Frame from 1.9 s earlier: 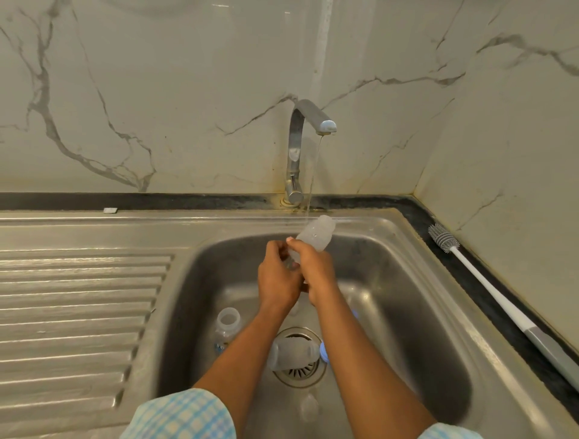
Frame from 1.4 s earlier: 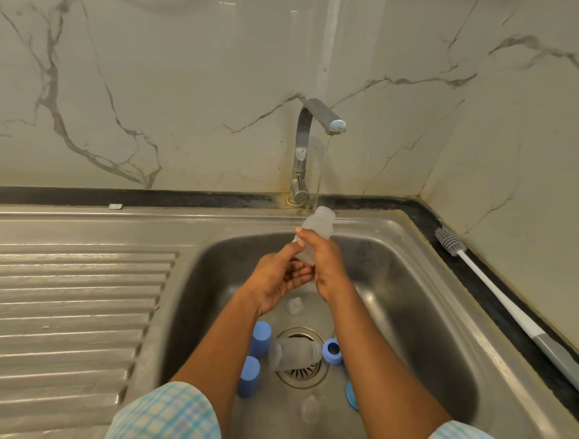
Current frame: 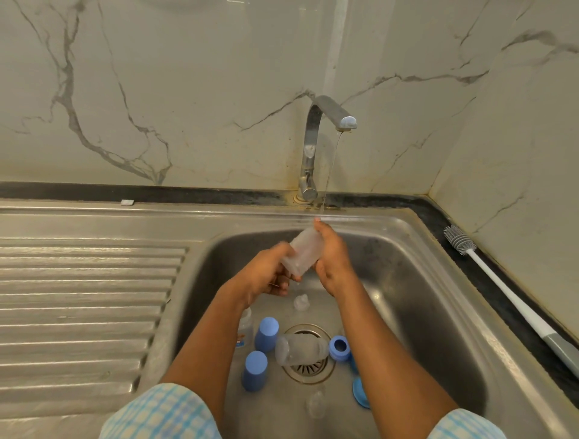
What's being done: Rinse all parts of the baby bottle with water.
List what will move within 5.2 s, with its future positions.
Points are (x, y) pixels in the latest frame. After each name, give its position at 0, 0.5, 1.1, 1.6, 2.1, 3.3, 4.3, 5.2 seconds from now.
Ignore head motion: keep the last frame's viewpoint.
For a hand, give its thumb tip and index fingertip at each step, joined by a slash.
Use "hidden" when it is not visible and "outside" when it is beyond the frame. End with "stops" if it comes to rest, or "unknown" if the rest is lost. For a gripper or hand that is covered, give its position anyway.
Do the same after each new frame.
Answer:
frosted plastic baby bottle: (305, 251) (308, 250) (317, 235) (308, 244) (318, 256) (309, 269) (340, 268) (346, 260)
left hand: (298, 256)/(297, 263) (309, 264)/(302, 251) (306, 236)/(320, 252) (320, 265)/(298, 255) (296, 288)/(289, 262) (302, 281)/(307, 248) (287, 289)/(290, 266) (286, 281)/(288, 269)
right hand: (311, 223)/(308, 231) (322, 229)/(314, 238) (301, 226)/(296, 237) (303, 227)/(312, 230) (303, 253)/(325, 236) (308, 295)/(313, 278) (327, 275)/(344, 249) (332, 268)/(354, 251)

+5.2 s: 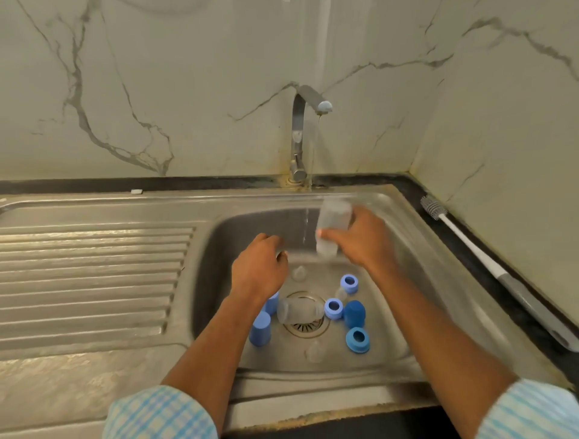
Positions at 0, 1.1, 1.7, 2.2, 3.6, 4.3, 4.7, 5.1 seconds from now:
frosted plastic baby bottle: (332, 226) (311, 228) (297, 231) (225, 224) (119, 191) stops
left hand: (282, 247)/(283, 238) (272, 235)/(271, 244) (283, 244)/(283, 235) (206, 249)/(208, 234) (136, 244)/(141, 250) (182, 241)/(186, 243) (265, 257)/(268, 265) (260, 249)/(260, 259)
right hand: (320, 232)/(339, 219) (295, 242)/(313, 215) (286, 245)/(309, 208) (219, 237)/(239, 202) (109, 205)/(131, 181) (240, 244)/(251, 227) (303, 278)/(303, 261) (305, 273)/(310, 268)

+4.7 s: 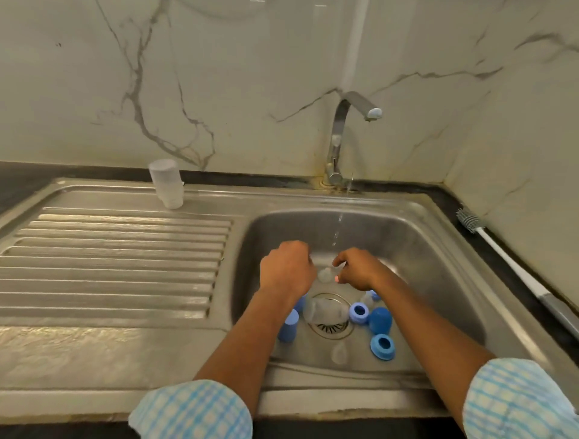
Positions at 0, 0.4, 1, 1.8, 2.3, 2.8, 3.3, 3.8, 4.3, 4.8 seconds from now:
frosted plastic baby bottle: (326, 311) (326, 311) (324, 310) (335, 237) (340, 230) (341, 236) (340, 235) (343, 228) (340, 245) (337, 235)
left hand: (301, 256)/(302, 263) (295, 247)/(293, 257) (291, 256)/(292, 261) (339, 251)/(331, 229) (326, 252)/(323, 218) (315, 266)/(310, 258) stops
right hand: (333, 280)/(333, 263) (333, 275)/(337, 271) (336, 303)/(321, 290) (353, 222)/(340, 244) (335, 248)/(337, 225) (333, 246)/(342, 227) (331, 245)/(341, 224) (335, 236)/(346, 218) (331, 252)/(341, 240) (328, 243)/(340, 232)

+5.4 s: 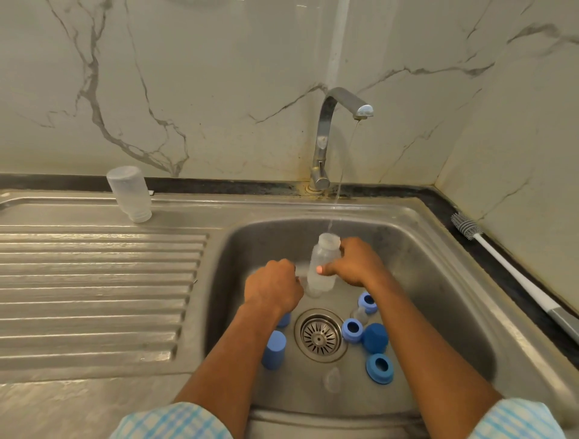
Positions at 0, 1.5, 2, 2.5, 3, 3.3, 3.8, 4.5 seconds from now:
frosted plastic baby bottle: (324, 262) (331, 239) (329, 236) (330, 235) (340, 219) (342, 219) (328, 225) (324, 240)
left hand: (295, 275)/(291, 272) (340, 247)/(316, 206) (336, 246)/(314, 206) (337, 242)/(327, 212) (337, 236)/(320, 222) (334, 234)/(328, 226) (332, 249)/(313, 237) (325, 260)/(314, 237)
right hand: (319, 269)/(334, 256) (343, 224)/(345, 249) (337, 222)/(343, 244) (333, 219)/(339, 234) (326, 215)/(320, 241) (322, 218)/(316, 225) (313, 218)/(316, 222) (332, 214)/(331, 223)

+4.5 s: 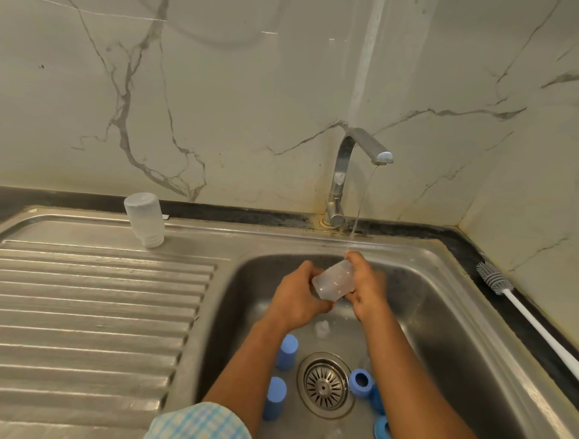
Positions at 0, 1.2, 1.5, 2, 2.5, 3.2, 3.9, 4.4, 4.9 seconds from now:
frosted plastic baby bottle: (335, 281) (341, 257) (357, 263) (331, 311) (342, 301) (368, 294) (374, 321) (357, 351) (363, 351)
left hand: (335, 304)/(324, 277) (326, 256)/(349, 281) (351, 285)/(343, 265) (343, 306)/(339, 279) (303, 309)/(286, 264) (296, 313)/(295, 290) (287, 309)/(287, 304) (280, 302)/(279, 298) (277, 301)/(276, 305)
right hand: (345, 254)/(343, 262) (342, 239)/(336, 245) (335, 262)/(340, 263) (329, 327)/(336, 276) (322, 310)/(340, 276) (351, 304)/(373, 282) (351, 316)/(373, 305) (346, 314)/(365, 310) (358, 317)/(378, 312)

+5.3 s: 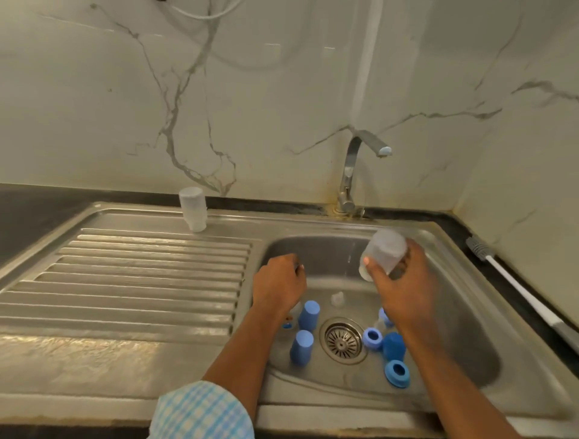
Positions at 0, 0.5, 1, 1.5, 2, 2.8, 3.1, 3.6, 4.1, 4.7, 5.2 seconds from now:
frosted plastic baby bottle: (382, 253) (287, 233) (224, 208) stops
small baby bottle with blue print: (290, 318) (290, 318) (290, 318) (290, 318) (290, 318) (286, 310) (308, 279) (350, 254) (351, 254) (353, 252) (354, 263)
left hand: (300, 262)/(297, 270) (263, 256)/(261, 258) (252, 255)/(252, 258) (252, 254)/(252, 259) (263, 254)/(261, 258) (284, 260)/(280, 267) (288, 257)/(285, 261) (311, 280)/(306, 279) (319, 280)/(314, 277) stops
right hand: (367, 266)/(383, 258) (278, 239)/(297, 221) (213, 211)/(231, 195) (209, 215)/(228, 196) (297, 262)/(306, 235) (285, 320)/(292, 296) (303, 293)/(313, 276) (343, 255)/(354, 241) (344, 254)/(355, 243) (345, 253)/(358, 241) (346, 261)/(359, 245)

